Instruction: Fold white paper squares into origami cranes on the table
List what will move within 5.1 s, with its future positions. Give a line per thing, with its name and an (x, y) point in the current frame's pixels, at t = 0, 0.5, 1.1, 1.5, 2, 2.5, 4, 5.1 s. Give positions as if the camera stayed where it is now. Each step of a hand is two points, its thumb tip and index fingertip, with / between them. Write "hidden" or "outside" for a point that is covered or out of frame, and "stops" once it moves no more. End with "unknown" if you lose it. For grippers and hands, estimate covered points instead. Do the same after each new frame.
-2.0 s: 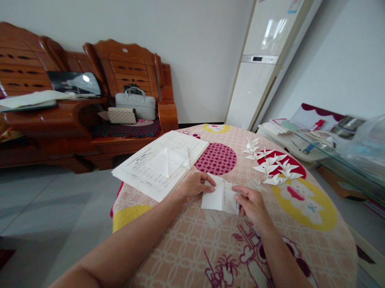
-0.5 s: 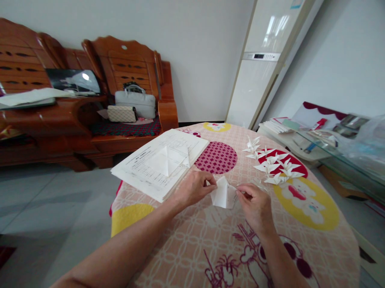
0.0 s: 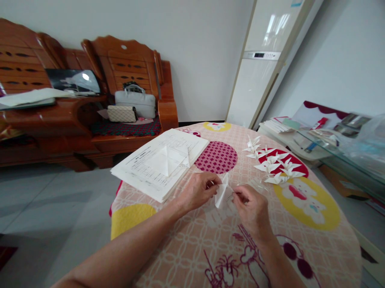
white origami paper square: (223, 193) (223, 195) (222, 202) (220, 205) (221, 202) (216, 194) (221, 213) (226, 212)
left hand: (216, 189)/(221, 189) (222, 190)/(224, 192) (226, 192)/(227, 194) (226, 194)/(228, 197) (223, 191)/(224, 193) (225, 194)/(226, 194) (224, 194)/(221, 199) (224, 202)/(230, 205)
right hand: (237, 194)/(232, 193) (234, 193)/(228, 191) (234, 195)/(229, 198) (232, 197)/(230, 203) (230, 198)/(227, 197) (233, 198)/(229, 199) (228, 197)/(228, 205) (237, 201)/(242, 212)

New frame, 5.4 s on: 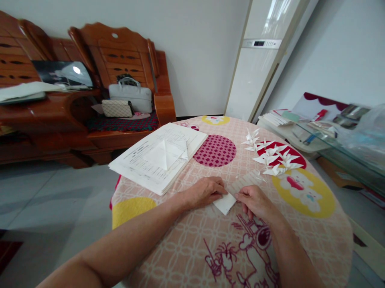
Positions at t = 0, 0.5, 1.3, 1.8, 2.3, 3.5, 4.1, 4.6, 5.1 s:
left hand: (224, 197)/(229, 198) (223, 197)/(229, 196) (219, 201)/(229, 203) (215, 209)/(227, 204) (217, 228)/(229, 215) (216, 225)/(233, 225) (223, 186)/(221, 179) (224, 193)/(222, 186) (229, 192)/(229, 187)
right hand: (235, 196)/(240, 204) (234, 196)/(238, 204) (235, 197)/(236, 203) (235, 197)/(237, 203) (235, 197)/(238, 203) (223, 188)/(224, 191) (235, 183)/(235, 187) (230, 193)/(230, 192) (229, 195)/(228, 196)

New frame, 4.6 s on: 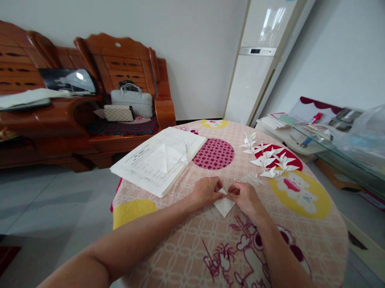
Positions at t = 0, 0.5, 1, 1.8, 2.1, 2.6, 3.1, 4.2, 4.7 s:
white origami paper square: (224, 204) (223, 208) (220, 199) (220, 192) (223, 195) (224, 194) stops
left hand: (222, 195)/(220, 189) (227, 194)/(227, 189) (222, 187)/(224, 180) (221, 178)/(225, 175) (221, 188)/(229, 191) (222, 195)/(227, 198) (223, 207)/(226, 204) (218, 206)/(225, 203) (222, 204)/(221, 202)
right hand: (228, 195)/(228, 194) (227, 197)/(227, 198) (228, 197)/(232, 200) (231, 189)/(233, 198) (231, 190)/(232, 194) (234, 189)/(231, 189) (235, 194)/(227, 195) (234, 194)/(226, 193) (237, 196)/(227, 194)

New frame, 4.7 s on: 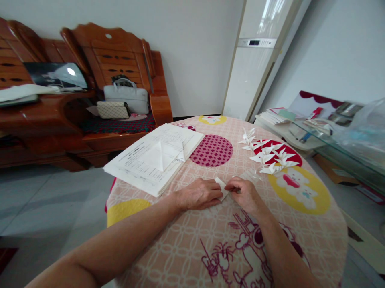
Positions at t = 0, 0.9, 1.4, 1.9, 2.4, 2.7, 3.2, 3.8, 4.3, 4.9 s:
left hand: (221, 202)/(220, 200) (218, 195)/(219, 196) (218, 191)/(217, 194) (218, 190)/(217, 192) (215, 189)/(214, 191) (215, 190)/(213, 192) (206, 189)/(210, 191) (208, 188)/(208, 191) (204, 186)/(205, 188) (212, 186)/(218, 189)
right hand: (235, 194)/(225, 192) (227, 194)/(222, 197) stops

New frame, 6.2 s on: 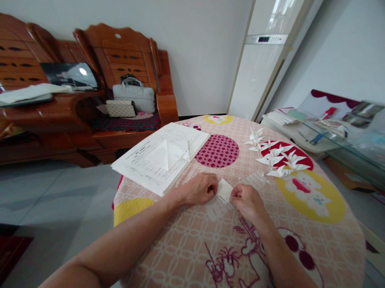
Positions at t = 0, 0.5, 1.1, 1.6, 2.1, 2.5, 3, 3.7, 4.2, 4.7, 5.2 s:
white origami paper square: (224, 190) (225, 189) (227, 185) (230, 186) (234, 183) (231, 180) (230, 191) (223, 193) stops
left hand: (212, 192)/(216, 196) (221, 194)/(221, 190) (227, 190)/(225, 191) (229, 193)/(228, 195) (225, 183)/(223, 192) (231, 184)/(225, 186) (229, 189)/(222, 191) (220, 187)/(226, 180) (220, 185)/(228, 180) (217, 192)/(223, 193) (221, 195)/(220, 194)
right hand: (235, 199)/(233, 199) (234, 198)/(233, 200) (234, 186)/(233, 191) (233, 188)/(231, 193) (237, 185)/(235, 189) (232, 185)/(229, 188) (232, 184)/(230, 185) (232, 196)/(231, 193) (228, 203)/(222, 198) (227, 198)/(223, 200) (228, 194)/(225, 198)

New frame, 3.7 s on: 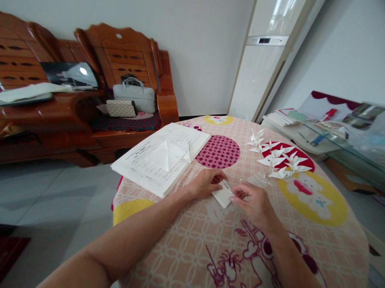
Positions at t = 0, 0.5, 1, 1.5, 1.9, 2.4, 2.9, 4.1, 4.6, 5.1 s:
white origami paper square: (224, 194) (224, 193) (223, 194) (225, 192) (225, 193) (224, 200) stops
left hand: (221, 188)/(227, 181) (221, 186)/(229, 181) (218, 193)/(224, 195) (222, 196)/(221, 195) (220, 195)/(219, 198) (217, 199)/(218, 203) (216, 201)/(217, 205) (214, 201)/(216, 204) (215, 202)/(223, 199) (215, 201)/(221, 199)
right hand: (233, 197)/(232, 195) (229, 205)/(224, 200) (228, 199)/(224, 201) (229, 196)/(226, 199) (230, 193)/(228, 199) (230, 199)/(229, 206) stops

